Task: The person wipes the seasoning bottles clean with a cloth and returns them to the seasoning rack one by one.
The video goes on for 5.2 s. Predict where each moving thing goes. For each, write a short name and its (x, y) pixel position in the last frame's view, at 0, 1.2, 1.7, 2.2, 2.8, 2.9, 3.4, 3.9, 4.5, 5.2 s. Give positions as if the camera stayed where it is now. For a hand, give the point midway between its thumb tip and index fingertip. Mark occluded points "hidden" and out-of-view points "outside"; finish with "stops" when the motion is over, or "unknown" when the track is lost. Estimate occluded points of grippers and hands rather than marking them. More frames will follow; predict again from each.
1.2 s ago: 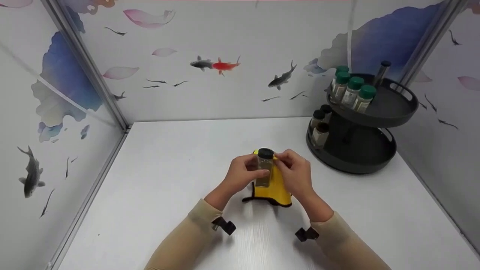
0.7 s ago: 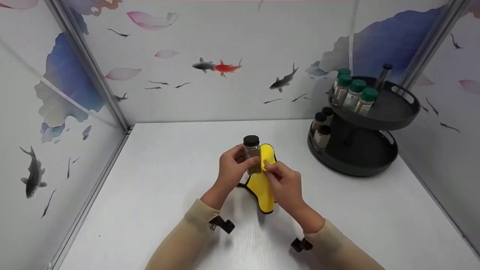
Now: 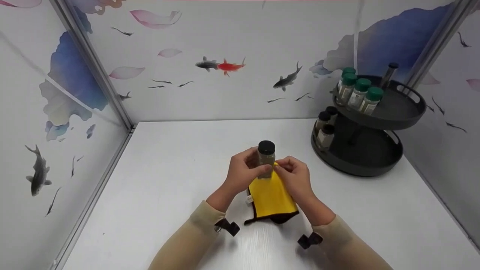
black-capped seasoning bottle: (265, 159) (266, 164) (270, 166) (257, 154) (262, 158) (263, 158) (260, 155) (259, 155) (263, 158) (255, 158)
yellow cloth with black edging: (271, 195) (275, 188) (277, 185) (264, 192) (279, 184) (278, 184) (267, 191) (272, 189) (270, 189) (267, 194)
left hand: (273, 158) (274, 162) (277, 163) (265, 152) (269, 158) (270, 159) (267, 155) (267, 156) (271, 159) (265, 161)
right hand: (278, 165) (282, 161) (283, 160) (273, 167) (288, 158) (288, 158) (280, 163) (286, 159) (284, 161) (276, 166)

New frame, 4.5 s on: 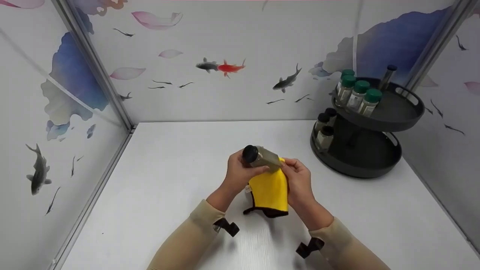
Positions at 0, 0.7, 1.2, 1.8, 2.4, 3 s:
black-capped seasoning bottle: (262, 158) (254, 159) (252, 159) (281, 154) (311, 143) (329, 137)
left hand: (270, 159) (264, 162) (262, 162) (288, 155) (318, 144) (335, 139)
right hand: (283, 162) (275, 167) (294, 164) (338, 156) (350, 167) (348, 168)

